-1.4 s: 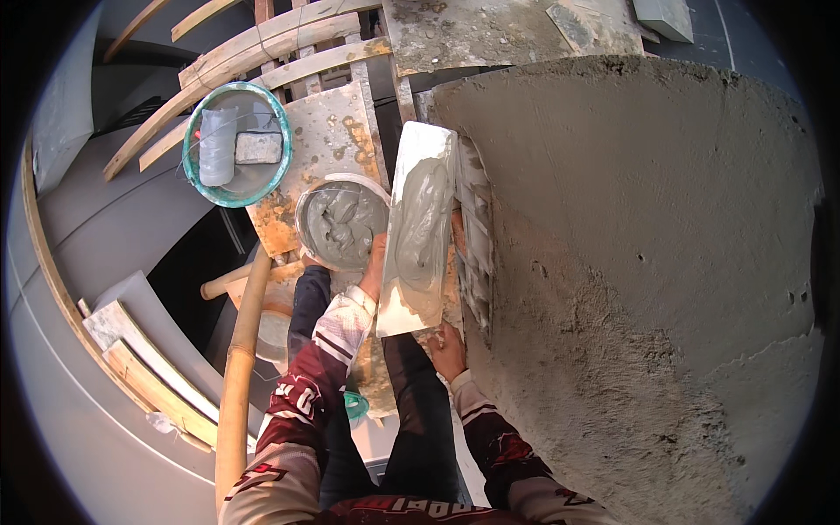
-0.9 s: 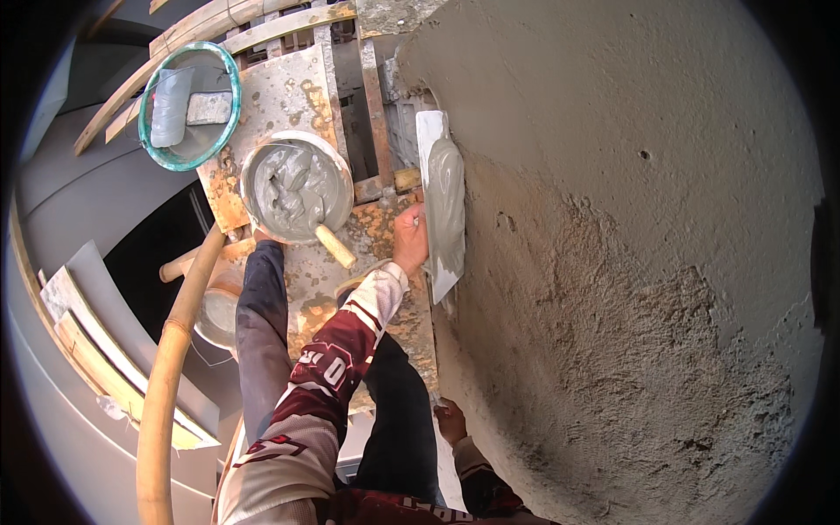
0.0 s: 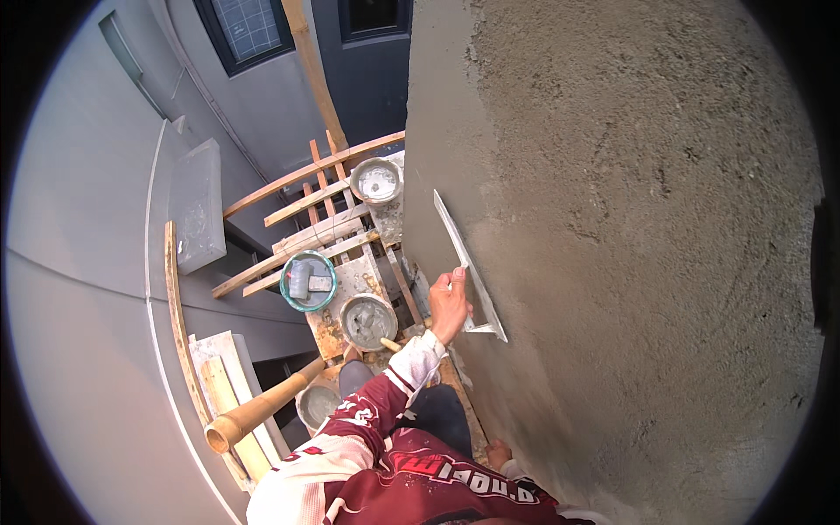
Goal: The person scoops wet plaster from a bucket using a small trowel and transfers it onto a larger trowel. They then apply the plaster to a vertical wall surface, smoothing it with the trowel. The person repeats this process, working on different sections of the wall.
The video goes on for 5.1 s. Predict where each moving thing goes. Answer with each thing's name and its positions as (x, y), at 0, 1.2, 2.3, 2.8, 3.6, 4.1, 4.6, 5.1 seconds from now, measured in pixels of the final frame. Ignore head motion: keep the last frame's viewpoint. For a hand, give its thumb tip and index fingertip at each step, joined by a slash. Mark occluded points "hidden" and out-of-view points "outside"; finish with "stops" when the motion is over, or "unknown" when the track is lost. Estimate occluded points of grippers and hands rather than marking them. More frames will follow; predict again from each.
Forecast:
large rectangular plastering trowel: (470, 269) (423, 300) (571, 95) (426, 187) (490, 175) (409, 280) (415, 280) (437, 252)
left hand: (465, 269)/(468, 282) (422, 293)/(431, 307) (497, 7)/(526, 75) (410, 176)/(417, 196) (471, 184)/(480, 200) (397, 270)/(410, 285) (405, 274)/(415, 286) (428, 252)/(439, 264)
right hand: (487, 448)/(492, 441) (485, 482)/(492, 480) (477, 427)/(481, 424) (481, 424)/(486, 419) (468, 444)/(476, 438) (480, 463)/(487, 457) (452, 485)/(459, 485) (449, 473)/(455, 470)

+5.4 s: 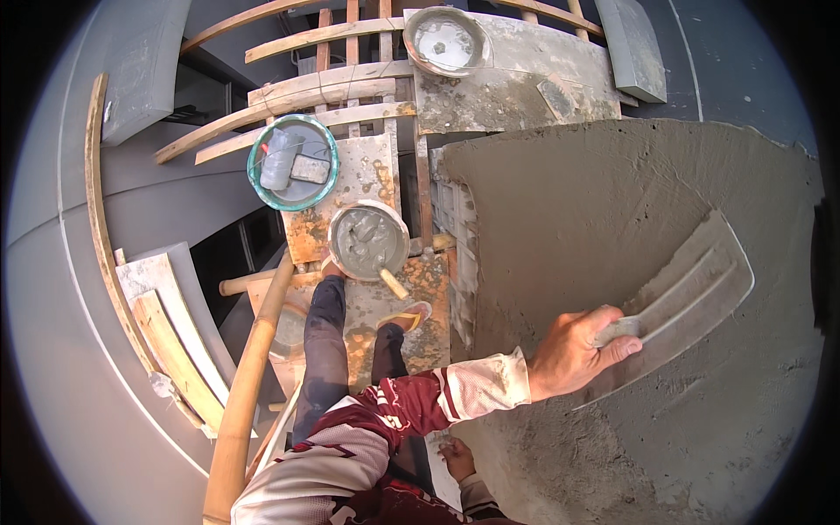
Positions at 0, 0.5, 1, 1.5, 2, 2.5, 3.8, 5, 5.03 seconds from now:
large rectangular plastering trowel: (669, 308) (520, 217) (535, 167) (491, 178) (602, 191) (580, 174) (653, 304) (453, 181) (452, 179)
left hand: (633, 349)/(621, 329) (496, 219)/(490, 226) (510, 148)/(498, 156) (482, 175)/(481, 195) (568, 193)/(550, 222) (549, 169)/(527, 187) (603, 264)/(571, 284) (446, 177)/(447, 191) (446, 175)/(447, 187)
right hand: (442, 447)/(442, 441) (435, 445)/(437, 438) (424, 444)/(427, 436) (431, 433)/(434, 425) (438, 430)/(441, 423) (443, 423)/(446, 414) (450, 418)/(453, 409) (435, 421)/(437, 415) (434, 422)/(437, 416)

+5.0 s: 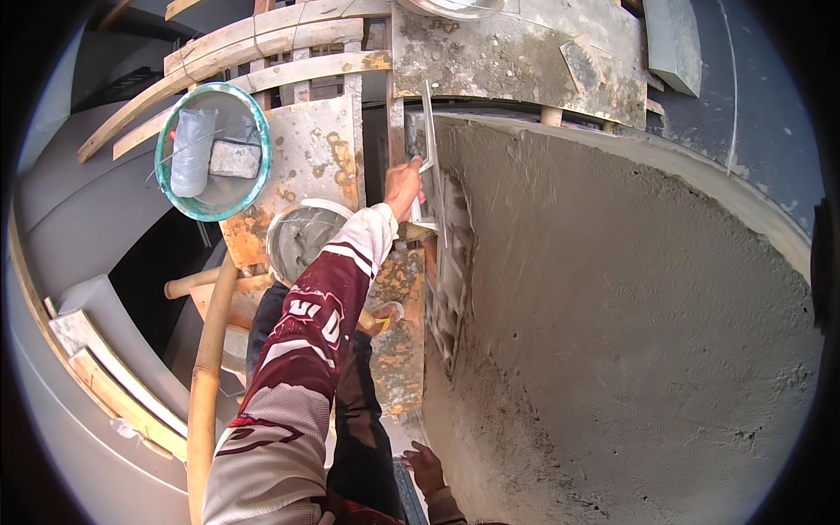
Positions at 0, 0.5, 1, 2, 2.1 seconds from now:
large rectangular plastering trowel: (432, 165) (588, 255) (402, 144) (419, 139) (420, 139)
left hand: (424, 158)/(424, 176) (540, 250)/(512, 280) (389, 139)/(402, 141) (426, 133)/(458, 159) (429, 134)/(460, 161)

